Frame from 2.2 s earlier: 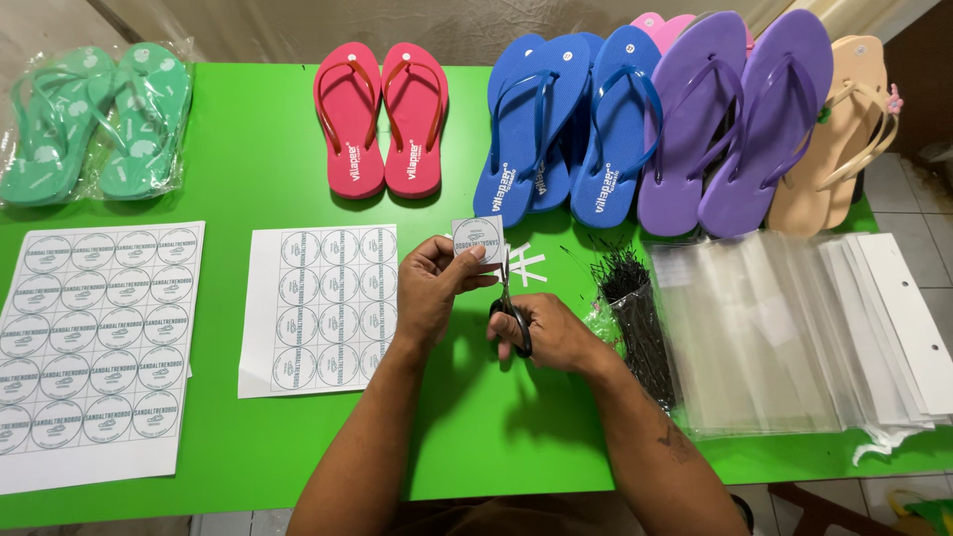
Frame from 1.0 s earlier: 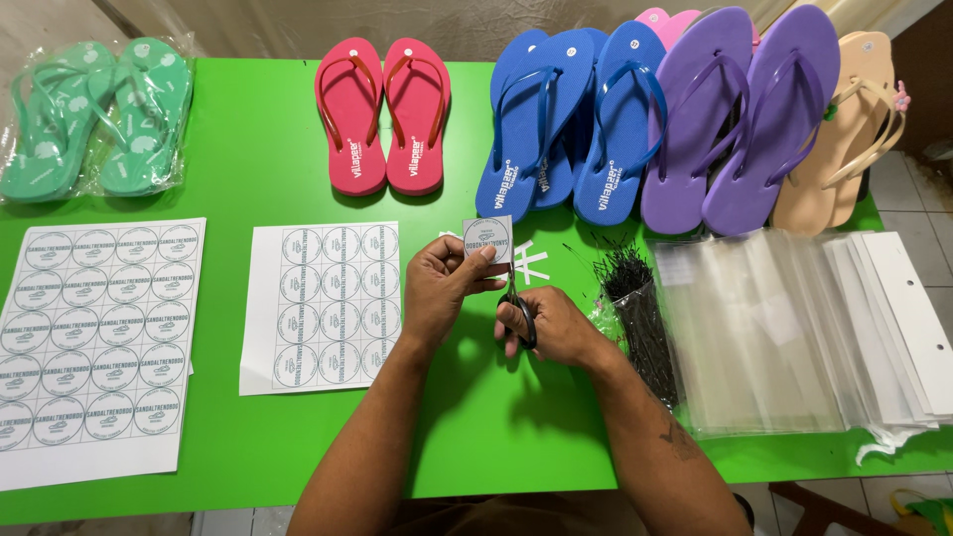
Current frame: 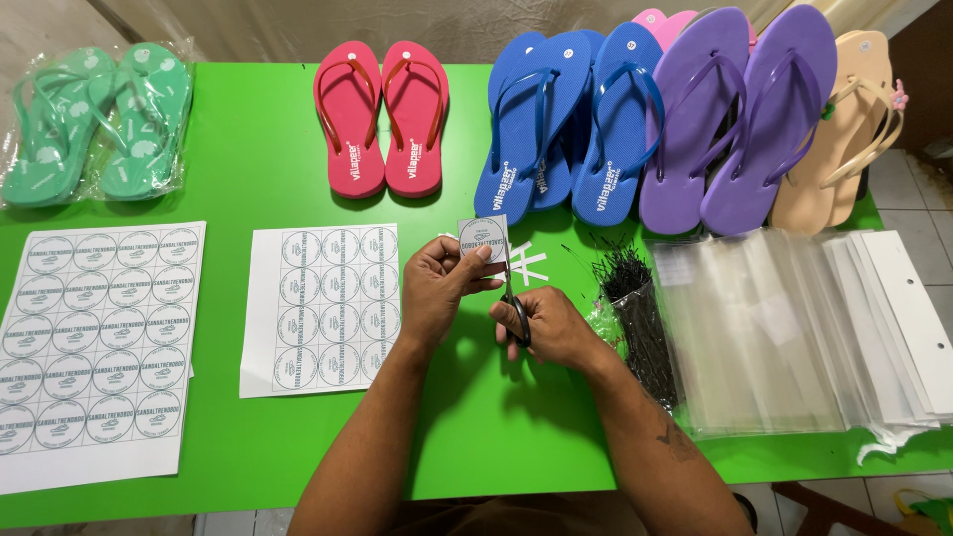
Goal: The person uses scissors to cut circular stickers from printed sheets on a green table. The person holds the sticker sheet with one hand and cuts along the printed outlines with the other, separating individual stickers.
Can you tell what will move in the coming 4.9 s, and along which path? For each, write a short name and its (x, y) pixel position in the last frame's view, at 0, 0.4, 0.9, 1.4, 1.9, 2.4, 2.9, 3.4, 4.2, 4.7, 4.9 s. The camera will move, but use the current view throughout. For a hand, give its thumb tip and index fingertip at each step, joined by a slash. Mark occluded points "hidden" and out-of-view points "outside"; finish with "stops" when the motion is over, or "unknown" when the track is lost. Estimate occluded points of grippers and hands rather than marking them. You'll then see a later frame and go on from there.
small square sticker with round logo: (482, 240) (482, 240) (482, 240) (481, 242) (475, 249) (480, 255) (480, 254) (479, 254) (475, 259) (483, 266) (482, 266)
left hand: (479, 249)/(472, 258) (479, 249)/(470, 259) (479, 248)/(472, 258) (476, 246)/(477, 249) (480, 247)/(485, 247) (487, 254)/(491, 252) (486, 252)/(489, 251) (485, 252)/(489, 251) (480, 248)/(483, 252) (491, 257)/(493, 257) (491, 256)/(493, 257)

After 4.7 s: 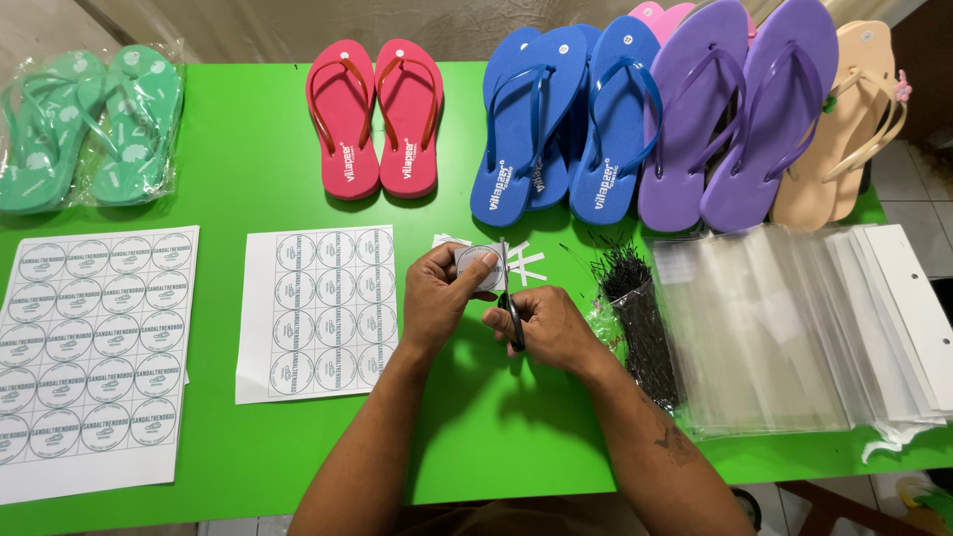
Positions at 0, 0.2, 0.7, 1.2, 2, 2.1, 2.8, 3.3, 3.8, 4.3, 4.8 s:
black-handled scissors: (508, 301) (507, 301) (507, 302) (506, 300) (504, 300) (505, 299) (552, 271) (581, 263) (566, 266) (551, 269) (551, 269)
small square sticker with round logo: (478, 266) (477, 267) (478, 268) (479, 267) (474, 266) (475, 265) (481, 267) (464, 240) (446, 260) (458, 261) (458, 261)
left hand: (486, 257)/(488, 257) (486, 257)/(488, 258) (486, 256)/(487, 257) (485, 256)/(486, 256) (482, 257)/(483, 257) (483, 255)/(483, 256) (492, 262)/(497, 261) (463, 247)/(454, 257) (454, 262)/(417, 250) (466, 274)/(439, 226) (455, 282)/(456, 237)
right hand: (486, 316)/(506, 337) (486, 315)/(505, 337) (485, 315)/(506, 338) (484, 313)/(507, 338) (481, 311)/(503, 339) (482, 310)/(506, 340) (515, 275)/(539, 255) (539, 254)/(563, 239) (528, 260)/(551, 242) (515, 266)/(539, 248) (515, 263)/(538, 247)

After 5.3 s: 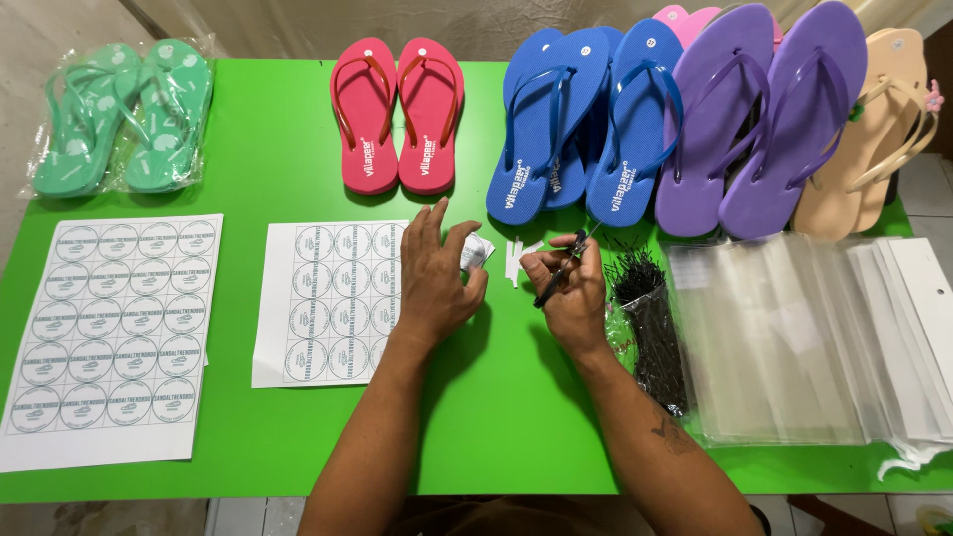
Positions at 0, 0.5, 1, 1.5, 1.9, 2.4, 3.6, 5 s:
black-handled scissors: (564, 265) (562, 267) (559, 264) (559, 265) (557, 281) (539, 290) (650, 263) (664, 256)
sheet of twelve round stickers: (334, 302) (334, 302) (334, 303) (356, 307) (400, 292) (410, 263) (588, 181) (591, 178)
left hand: (474, 267)/(472, 224) (364, 238)/(348, 218) (324, 297)/(243, 290) (321, 288)/(283, 269) (337, 273)/(327, 262) (352, 261)/(344, 247) (483, 263)/(454, 218) (480, 263)/(464, 220)
right hand: (529, 260)/(552, 246) (526, 263)/(549, 247) (521, 264)/(544, 248) (521, 265)/(546, 249) (524, 292)/(537, 255) (501, 316)/(511, 258) (611, 241)/(638, 253) (624, 237)/(661, 241)

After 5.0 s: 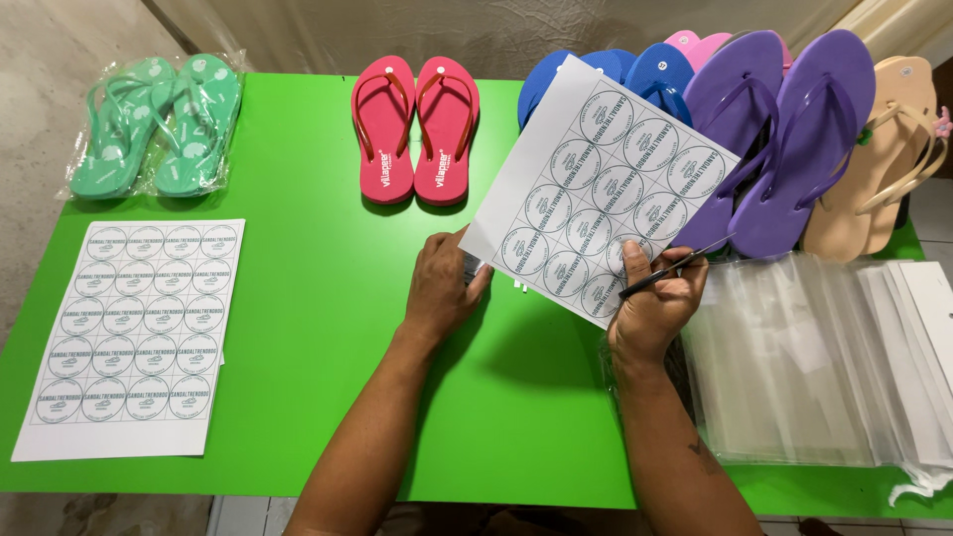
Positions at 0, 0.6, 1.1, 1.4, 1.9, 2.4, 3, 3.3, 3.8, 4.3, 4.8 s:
black-handled scissors: (670, 268) (669, 265) (671, 267) (674, 268) (653, 272) (642, 272) (526, 327) (530, 314) stops
sheet of twelve round stickers: (599, 191) (592, 195) (595, 194) (599, 194) (582, 198) (532, 190) (462, 230) stops
left hand: (489, 271)/(475, 229) (490, 263)/(478, 220) (466, 281)/(468, 228) (472, 276)/(464, 217) (534, 292)/(527, 278) (519, 259)/(515, 251) (477, 240)/(473, 224) (493, 251)/(488, 235) stops
right hand: (631, 248)/(667, 252) (628, 247)/(663, 253) (631, 248)/(662, 253) (632, 249)/(666, 254) (619, 249)/(659, 252) (602, 254)/(626, 247) (515, 338)/(518, 366) (516, 327)/(516, 352) (516, 325)/(519, 353) stops

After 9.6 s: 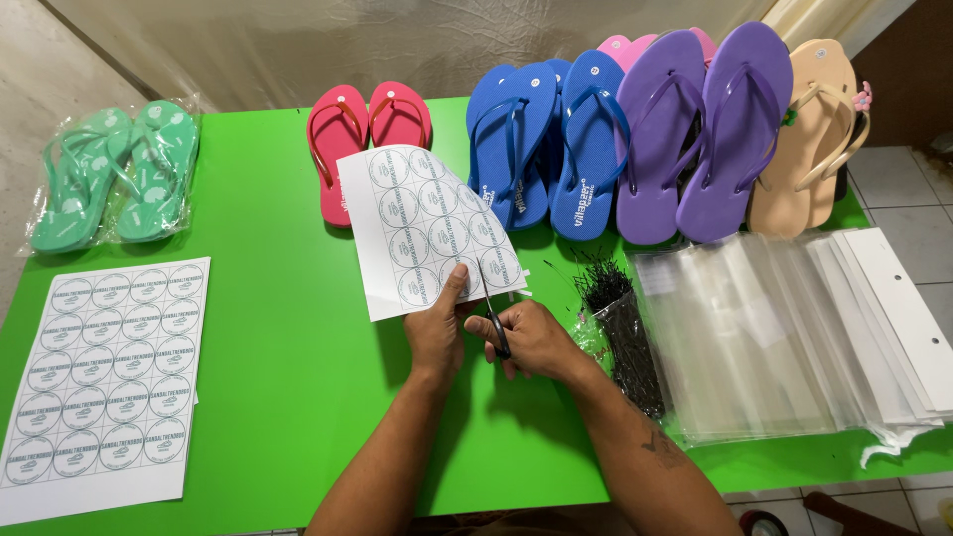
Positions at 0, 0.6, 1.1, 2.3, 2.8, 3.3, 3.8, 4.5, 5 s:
sheet of twelve round stickers: (426, 232) (432, 234) (431, 234) (432, 234) (432, 234) (429, 237) (430, 248) (421, 256) (420, 246)
left hand: (458, 271)/(444, 254) (466, 276)/(452, 259) (465, 276)/(449, 259) (474, 280)/(459, 263) (471, 279)/(453, 259) (458, 278)/(448, 262) (342, 242)/(371, 234) (407, 270)/(393, 241) (407, 272)/(396, 246)

